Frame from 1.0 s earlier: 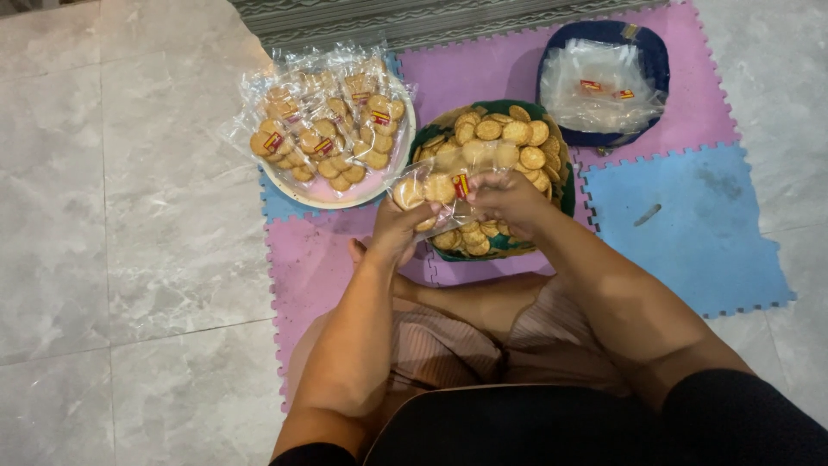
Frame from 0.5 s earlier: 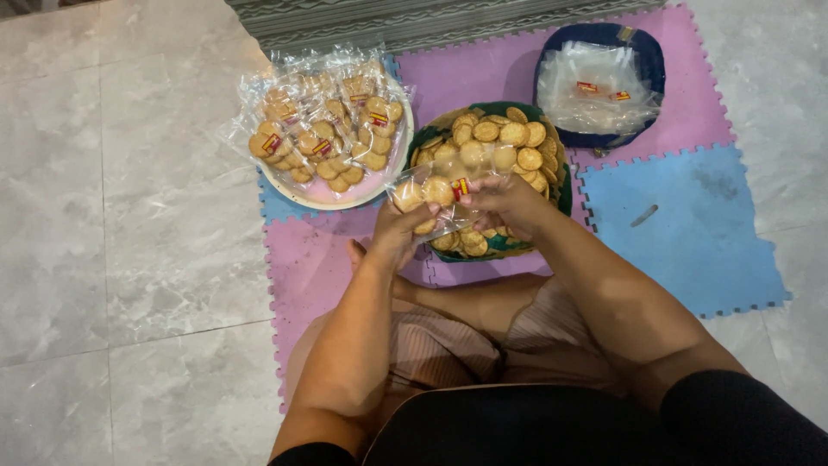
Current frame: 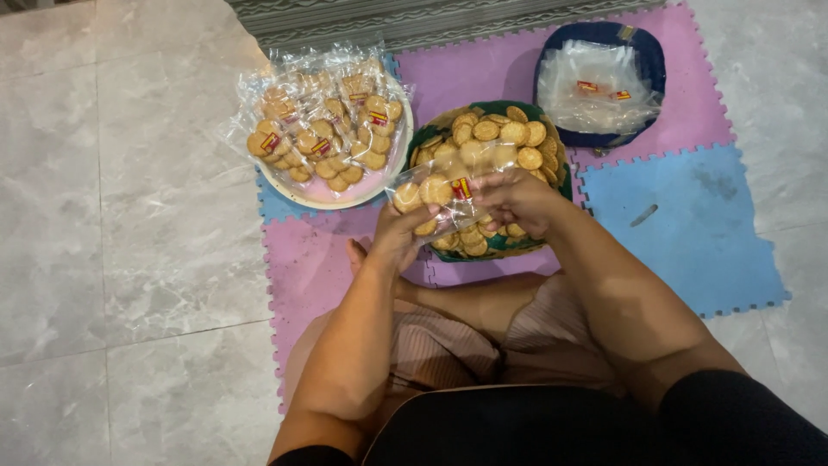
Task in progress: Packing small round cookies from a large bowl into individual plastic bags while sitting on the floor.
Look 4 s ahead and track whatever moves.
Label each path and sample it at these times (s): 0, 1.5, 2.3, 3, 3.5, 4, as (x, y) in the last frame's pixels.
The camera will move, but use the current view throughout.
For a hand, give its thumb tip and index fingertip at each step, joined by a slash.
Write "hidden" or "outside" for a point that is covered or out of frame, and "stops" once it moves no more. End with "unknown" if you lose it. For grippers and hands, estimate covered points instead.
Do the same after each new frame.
clear plastic bag with red label and cookies: (449, 190) (447, 197) (398, 150) (412, 146) (413, 150) (427, 165)
small round cookie: hidden hidden hidden hidden (491, 149) (508, 125)
left hand: (439, 204)/(426, 183) (432, 209)/(421, 193) (380, 177)/(367, 166) (396, 174)/(381, 160) (393, 177)/(376, 163) (402, 186)/(388, 170)
right hand: (476, 199)/(469, 186) (503, 209)/(468, 169) (483, 180)/(485, 167) (445, 231)/(448, 227) (503, 148)/(505, 133) (518, 131)/(529, 116)

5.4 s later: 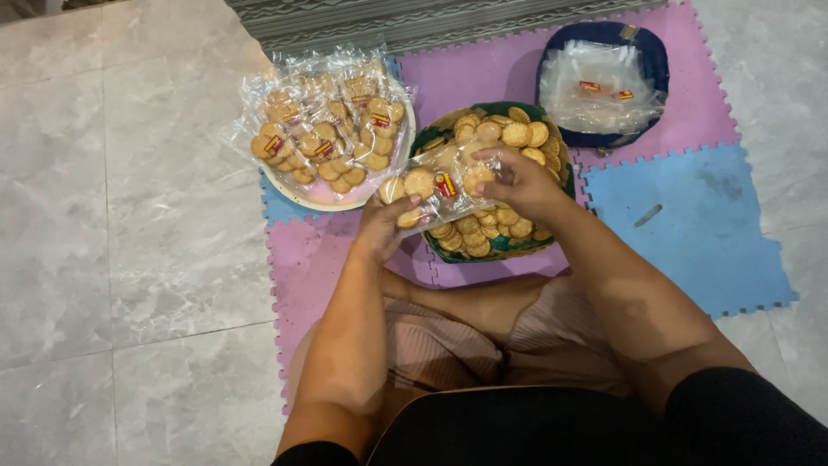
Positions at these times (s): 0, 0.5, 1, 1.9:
clear plastic bag with red label and cookies: (440, 185) (444, 190) (446, 195) (448, 200)
small round cookie: (479, 180) (469, 193) (458, 203) (439, 212)
right hand: (474, 192)/(473, 152) (474, 201)/(470, 171) (472, 205)/(469, 185) (480, 210)/(469, 201)

